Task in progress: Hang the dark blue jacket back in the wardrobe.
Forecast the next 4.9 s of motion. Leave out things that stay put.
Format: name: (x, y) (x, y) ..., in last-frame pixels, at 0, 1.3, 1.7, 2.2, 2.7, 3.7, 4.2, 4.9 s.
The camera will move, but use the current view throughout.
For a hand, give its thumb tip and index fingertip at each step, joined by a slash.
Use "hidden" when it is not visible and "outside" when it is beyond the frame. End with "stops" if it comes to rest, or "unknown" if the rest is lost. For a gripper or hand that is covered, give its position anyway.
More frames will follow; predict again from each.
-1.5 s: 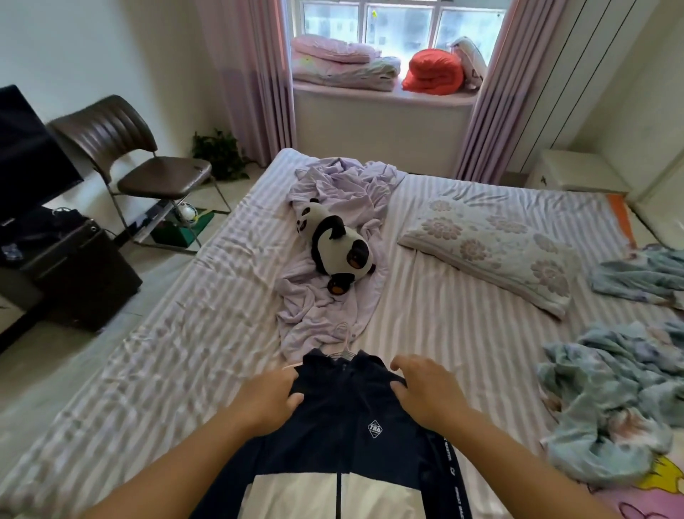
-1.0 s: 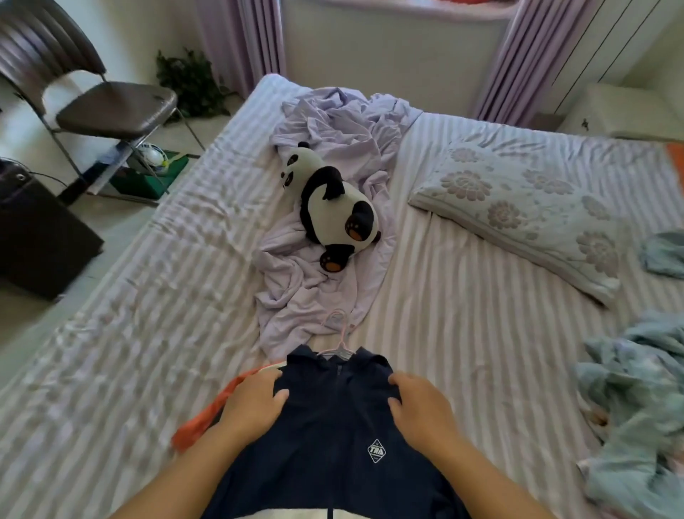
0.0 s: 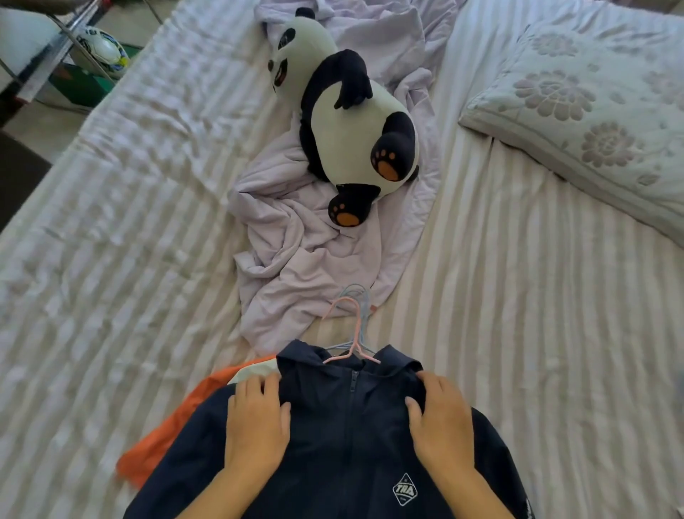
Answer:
dark blue jacket on pink hanger: (344, 449) outside hidden hidden hidden hidden hidden hidden

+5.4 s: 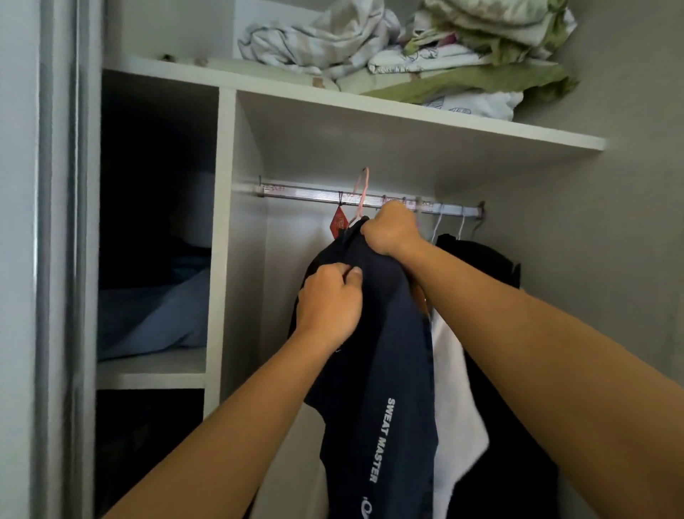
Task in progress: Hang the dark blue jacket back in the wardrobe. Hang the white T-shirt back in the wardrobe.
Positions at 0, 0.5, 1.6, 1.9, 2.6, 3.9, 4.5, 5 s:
dark blue jacket on pink hanger: (369, 385) (378, 357) (372, 379) (376, 414) (376, 414) hidden hidden hidden
left hand: (353, 265)/(358, 288) (348, 261)/(347, 278) (351, 280)/(356, 285) (389, 312)/(388, 329) outside unknown
right hand: (371, 224)/(379, 229) (376, 220)/(381, 223) (374, 268)/(390, 281) (411, 348)/(426, 349) outside unknown

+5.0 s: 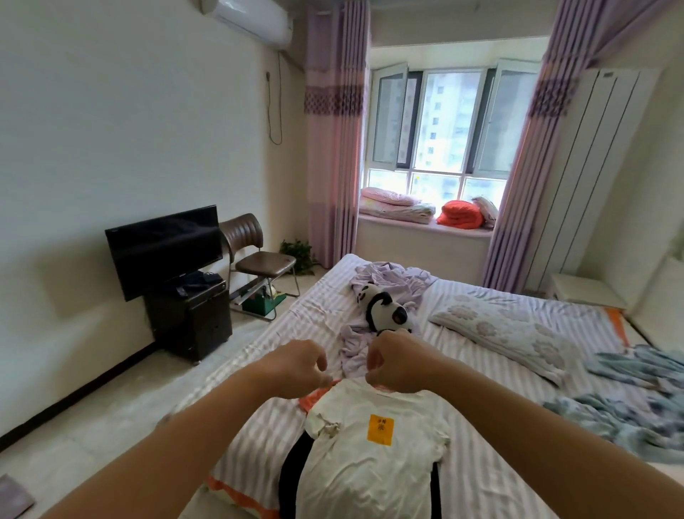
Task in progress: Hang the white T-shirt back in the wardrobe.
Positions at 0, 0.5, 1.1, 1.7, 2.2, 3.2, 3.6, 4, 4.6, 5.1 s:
white T-shirt with orange patch: (372, 455) (372, 455) (372, 455) (372, 455) (372, 455) (376, 470) (379, 453) (381, 428) (373, 376) (349, 364)
left hand: (335, 377)/(328, 368) (358, 316)/(350, 317) (371, 318)/(365, 318) (371, 339)/(370, 337) (363, 367)/(362, 364) (358, 386)/(359, 384) (362, 368)/(364, 373) (360, 345)/(362, 350) (345, 306)/(346, 304) (312, 291)/(315, 289)
right hand: (366, 374)/(371, 368) (376, 320)/(383, 321) (393, 314)/(395, 313) (406, 340)/(406, 338) (404, 374)/(408, 368) (405, 387)/(404, 387) (410, 380)/(407, 376) (412, 358)/(409, 354) (401, 313)/(400, 312) (378, 283)/(378, 285)

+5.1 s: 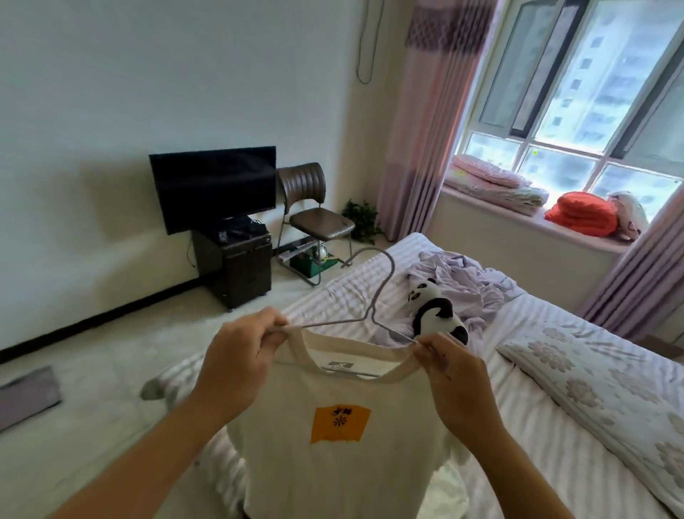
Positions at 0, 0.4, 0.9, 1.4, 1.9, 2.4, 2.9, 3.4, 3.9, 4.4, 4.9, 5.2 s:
white T-shirt with orange patch: (342, 439) outside hidden hidden hidden hidden hidden hidden hidden hidden hidden hidden
left hand: (288, 332)/(291, 331) outside unknown
right hand: (416, 348)/(414, 353) (243, 378)/(224, 386) unknown

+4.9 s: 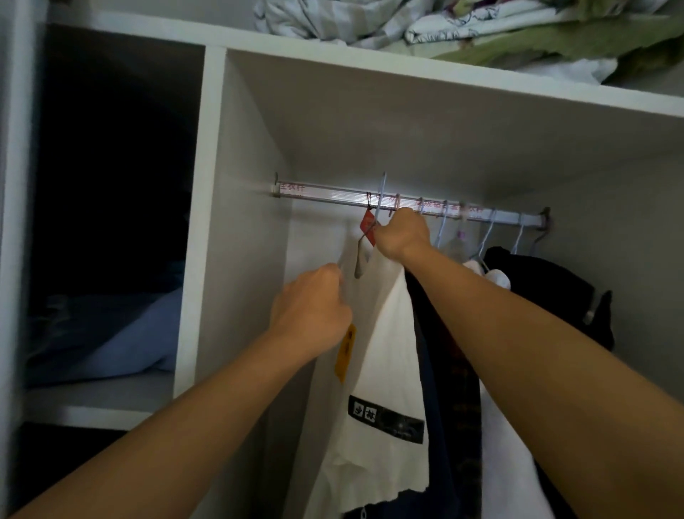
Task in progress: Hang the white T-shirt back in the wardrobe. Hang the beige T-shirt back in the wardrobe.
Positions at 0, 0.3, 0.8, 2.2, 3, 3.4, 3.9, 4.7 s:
white T-shirt with orange patch: (372, 385) (379, 401) (366, 408) outside hidden hidden hidden hidden
left hand: (334, 294)/(340, 282) (337, 299)/(344, 287) (328, 304)/(332, 294) unknown
right hand: (368, 215)/(386, 235) (383, 244)/(391, 240) (388, 261)/(393, 261) unknown

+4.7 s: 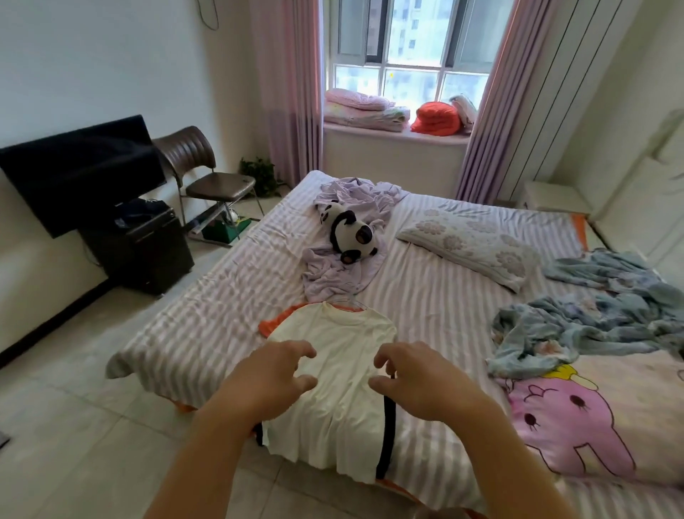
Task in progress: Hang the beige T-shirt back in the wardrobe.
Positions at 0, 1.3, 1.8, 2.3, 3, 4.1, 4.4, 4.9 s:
plain beige T-shirt: (333, 391) (333, 391) (333, 391) (335, 391) (338, 369) (284, 335) (236, 343) (147, 414)
left hand: (321, 378)/(320, 349) (333, 260)/(331, 255) (329, 285)/(328, 287) (319, 304)/(323, 300) (319, 281)/(323, 284) (209, 262)/(215, 258) (127, 280)/(136, 273) outside
right hand: (366, 375)/(372, 358) (366, 256)/(367, 256) (368, 286)/(368, 286) (372, 309)/(367, 305) (367, 287)/(365, 291) (288, 243)/(291, 249) (227, 246)/(232, 252) (111, 297)/(113, 302)

